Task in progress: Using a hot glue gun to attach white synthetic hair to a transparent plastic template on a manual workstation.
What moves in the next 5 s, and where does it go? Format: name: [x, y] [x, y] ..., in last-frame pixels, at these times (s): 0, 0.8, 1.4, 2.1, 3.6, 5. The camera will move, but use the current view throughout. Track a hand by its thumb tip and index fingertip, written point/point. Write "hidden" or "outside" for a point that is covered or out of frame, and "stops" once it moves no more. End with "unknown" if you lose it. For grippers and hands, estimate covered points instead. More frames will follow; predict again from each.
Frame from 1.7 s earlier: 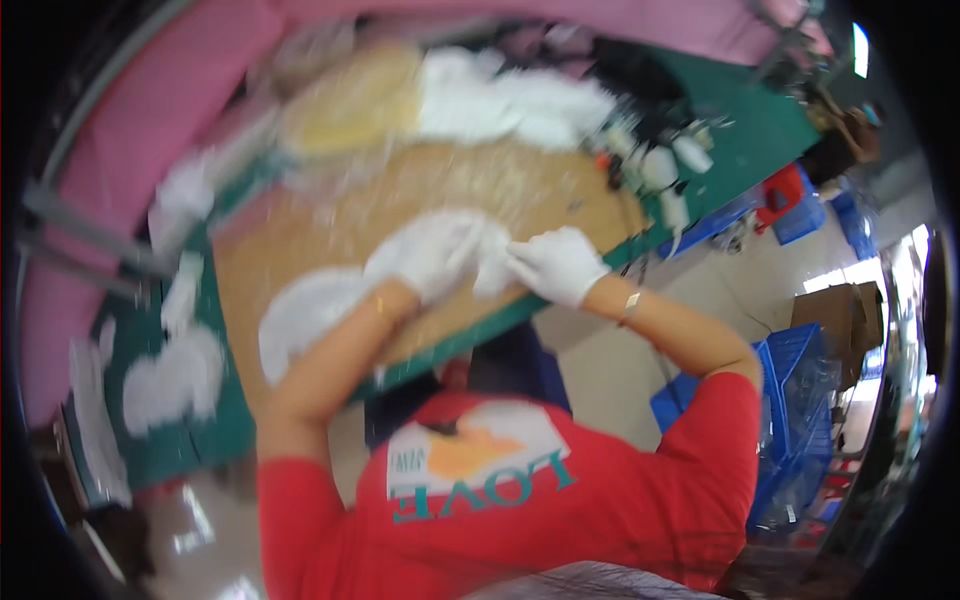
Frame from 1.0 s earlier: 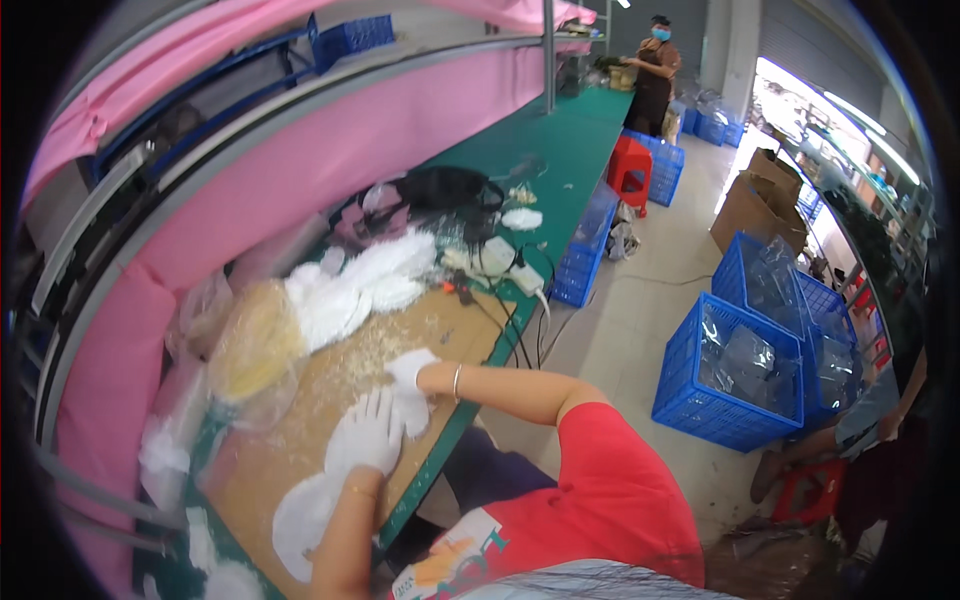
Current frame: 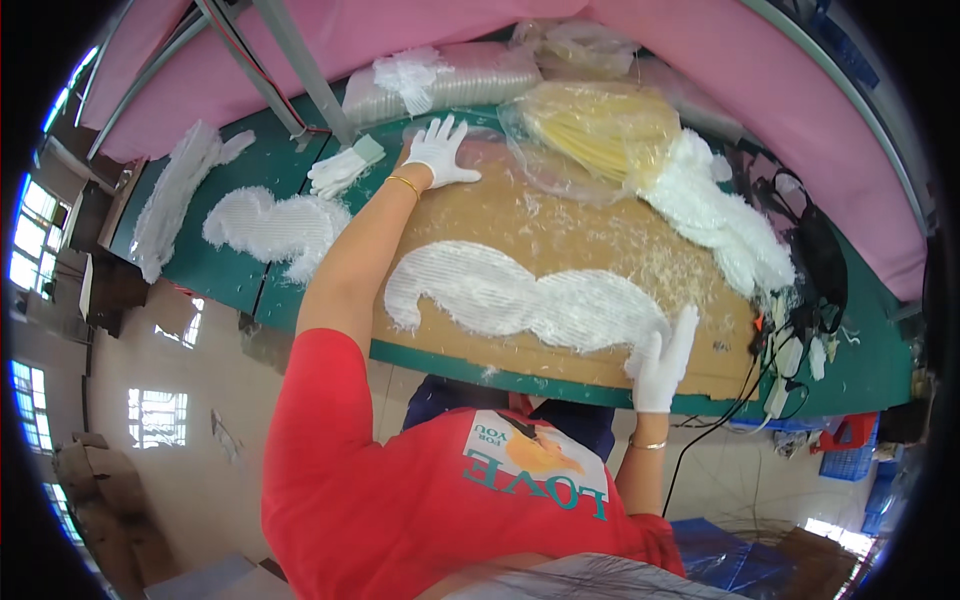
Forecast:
transparent plastic template: [458, 144] [458, 144] [473, 149] [520, 85] [506, 240] [517, 282]
left hand: [476, 167]/[465, 125] [484, 202]/[492, 159] [474, 187]/[478, 178] [452, 48]/[473, 37] [313, 229]/[323, 197] [439, 236]/[434, 244]
right hand: [650, 334]/[685, 307] [718, 365]/[750, 336] [685, 357]/[715, 334] [589, 191]/[554, 172] [787, 166]/[767, 146] [631, 283]/[636, 288]

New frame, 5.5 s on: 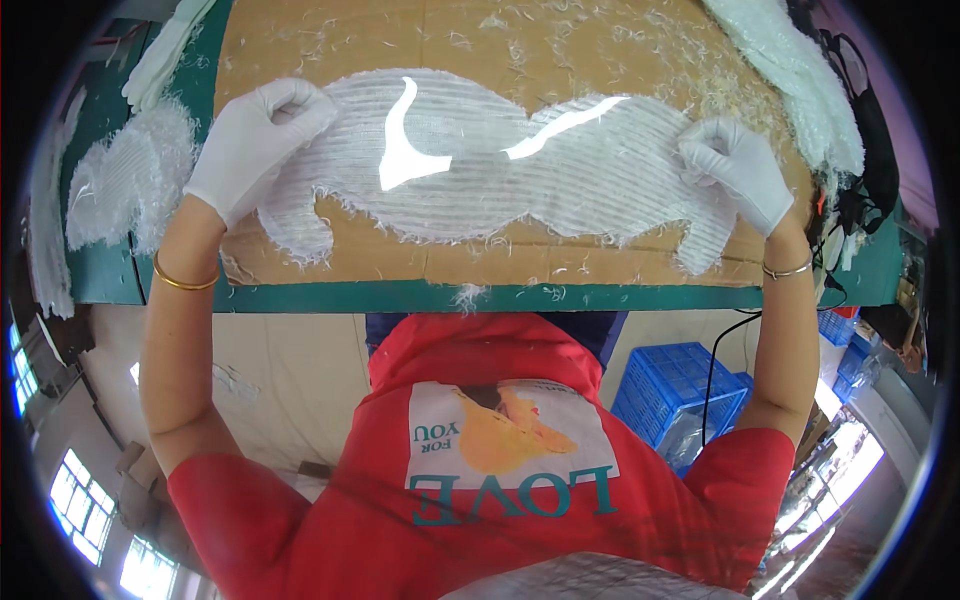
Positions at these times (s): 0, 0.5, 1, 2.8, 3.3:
left hand: [326, 112]/[317, 115] [346, 123]/[365, 74] [486, 213]/[493, 140] [335, 31]/[356, 69] [137, 97]/[153, 33]
right hand: [680, 145]/[682, 148] [678, 143]/[680, 144] [681, 151]/[687, 151] [483, 286]/[449, 192] unknown

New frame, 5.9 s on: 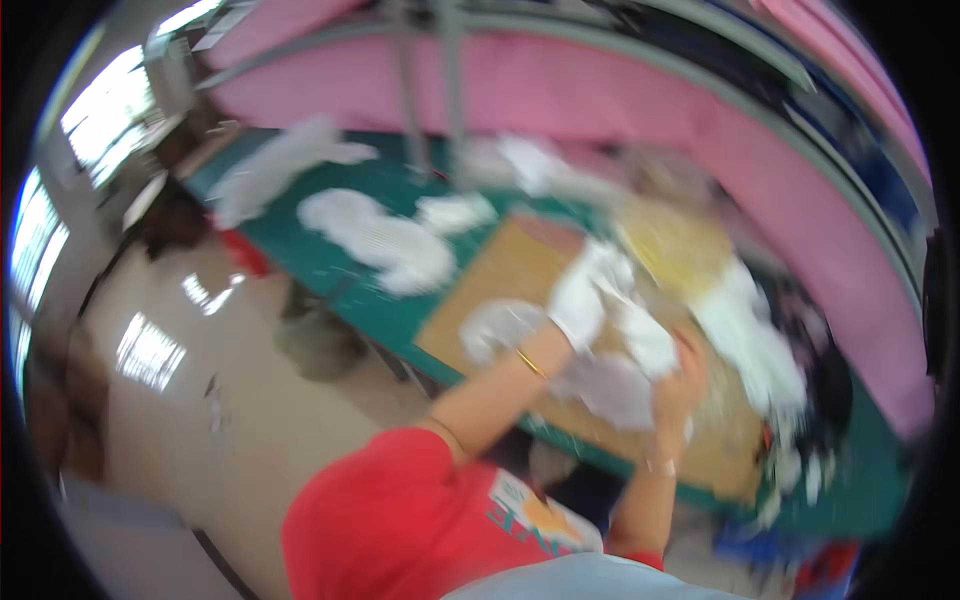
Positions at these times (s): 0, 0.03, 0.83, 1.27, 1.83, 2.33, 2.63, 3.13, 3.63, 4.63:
transparent plastic template: [585, 378] [585, 378] [585, 378] [585, 378] [585, 378] [585, 378] [585, 378] [585, 378] [585, 378] [595, 399]
black and orange hot glue gun: [766, 442] [766, 442] [766, 442] [766, 442] [766, 442] [766, 442] [766, 442] [766, 442] [779, 440] [733, 452]
left hand: [593, 252]/[613, 268] [590, 251]/[597, 256] [614, 330]/[611, 332] [637, 343]/[641, 341] [661, 387]/[652, 384] [687, 415]/[682, 411] [703, 383]/[692, 384] [719, 415]/[707, 408] [470, 311]/[478, 301] [569, 411]/[591, 382]
right hand: [664, 360]/[665, 330] [670, 358]/[671, 335] [627, 355]/[646, 348] [648, 378]/[657, 376] [695, 351]/[687, 329] [671, 325]/[682, 317] [768, 325]/[751, 286] [803, 366]/[799, 345] [773, 447]/[774, 458] [718, 440]/[717, 434]

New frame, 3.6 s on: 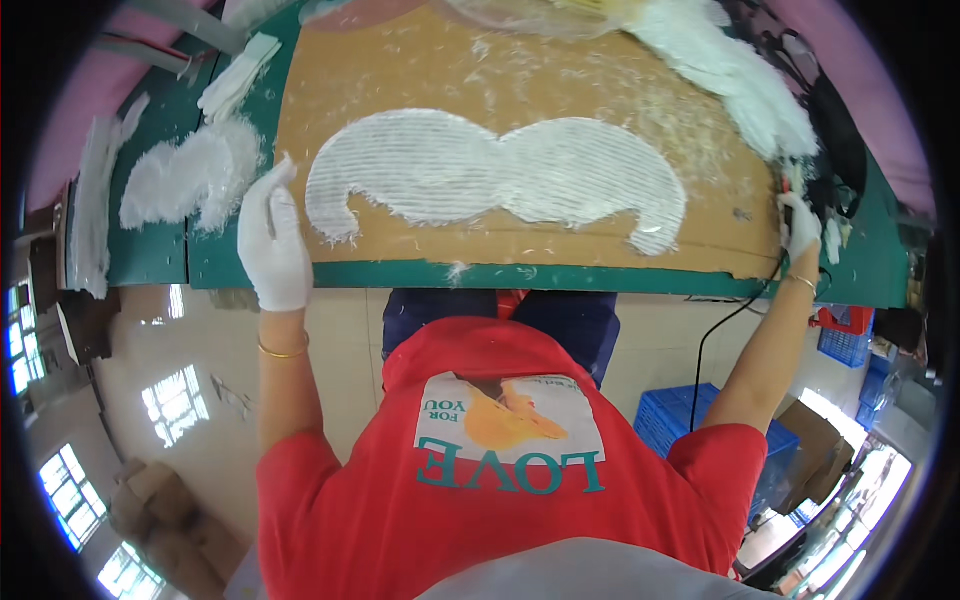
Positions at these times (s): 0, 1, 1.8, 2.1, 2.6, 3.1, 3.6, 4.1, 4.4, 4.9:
transparent plastic template: [498, 172] [536, 164] [507, 172] [509, 161] [497, 166] [499, 167] stops
black and orange hot glue gun: [787, 187] [743, 218] [765, 240] [752, 247] [710, 221] [649, 207] [630, 201] [604, 216] [608, 211] [626, 198]
left hand: [286, 185]/[292, 162] [494, 220]/[508, 166] [422, 216]/[434, 169] [516, 257]/[535, 200] [431, 205]/[421, 159] [405, 216]/[386, 167] [430, 220]/[413, 164] [483, 243]/[479, 181] [484, 245]/[493, 190] [493, 247]/[498, 194]
right hand: [783, 196]/[786, 210] [722, 208]/[717, 193] [752, 236]/[743, 216] [731, 237]/[723, 218] [674, 214]/[683, 197] [604, 213]/[622, 184] [584, 207]/[595, 190] [556, 212]/[569, 194] [558, 201]/[571, 184] [579, 184]/[594, 164]

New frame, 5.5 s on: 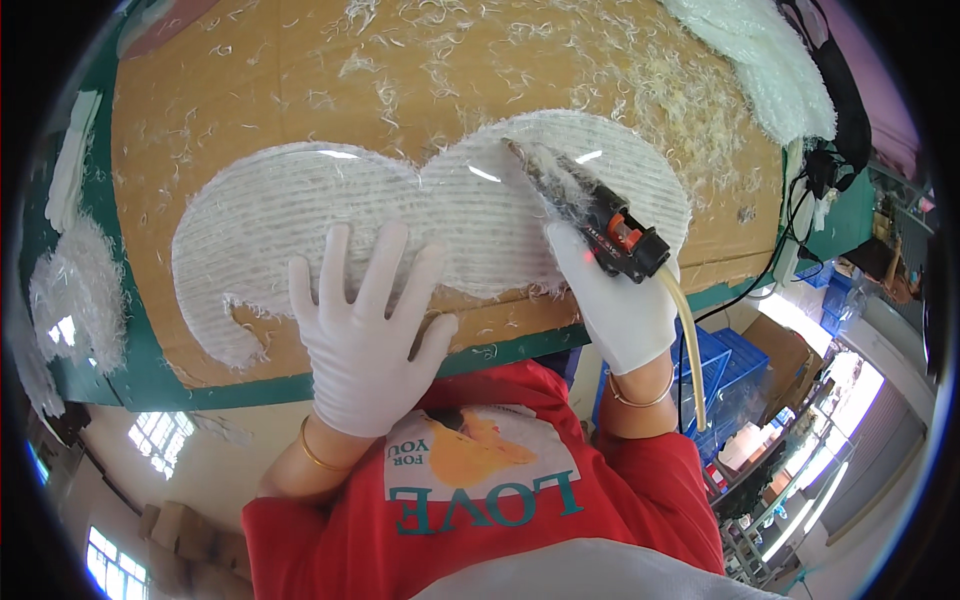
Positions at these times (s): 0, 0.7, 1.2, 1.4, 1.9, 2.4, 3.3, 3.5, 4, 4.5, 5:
black and orange hot glue gun: [593, 213] [658, 200] [699, 225] [684, 206] [700, 222] [693, 226] [690, 231] [700, 244] [698, 246] [701, 256] [697, 286]
left hand: [429, 318]/[427, 253] [423, 319]/[425, 253] [438, 313]/[446, 249] [438, 277]/[473, 222] [516, 279]/[557, 211] [514, 275]/[556, 216] [524, 271]/[563, 230] [514, 282]/[557, 236] [563, 283]/[605, 229] [558, 281]/[605, 226] [566, 274]/[622, 225]
right hand: [555, 232]/[560, 193] [614, 206]/[622, 186] [654, 233]/[662, 213] [647, 220]/[655, 198] [667, 236]/[675, 210] [660, 245]/[669, 216] [657, 249]/[663, 222] [669, 256]/[675, 228] [671, 264]/[673, 239] [675, 269]/[680, 243] [671, 295]/[676, 267]

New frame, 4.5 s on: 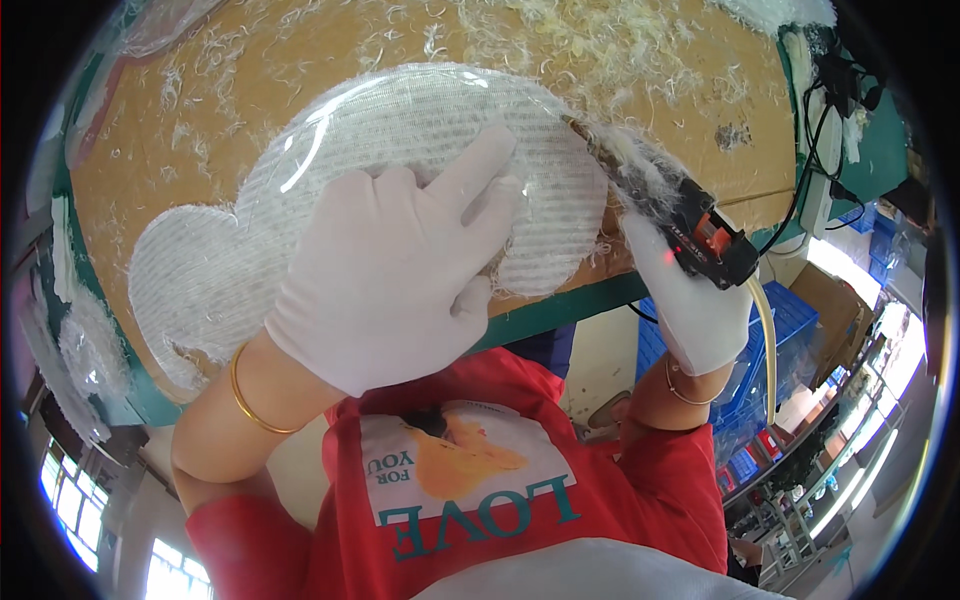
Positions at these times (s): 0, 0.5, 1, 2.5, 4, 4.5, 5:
black and orange hot glue gun: [675, 207] [678, 252] [687, 133] [697, 228] [666, 257] [638, 270] [734, 203]
left hand: [440, 275]/[495, 191] [444, 266]/[517, 184] [447, 272]/[514, 194] [437, 277]/[531, 199] [400, 262]/[489, 214] [401, 262]/[485, 212] [419, 306]/[461, 226]
right hand: [633, 232]/[642, 193] [638, 269]/[646, 227] [650, 174]/[661, 126] [671, 252]/[672, 215] [626, 284]/[655, 266] [615, 302]/[647, 285] [682, 241]/[687, 152]

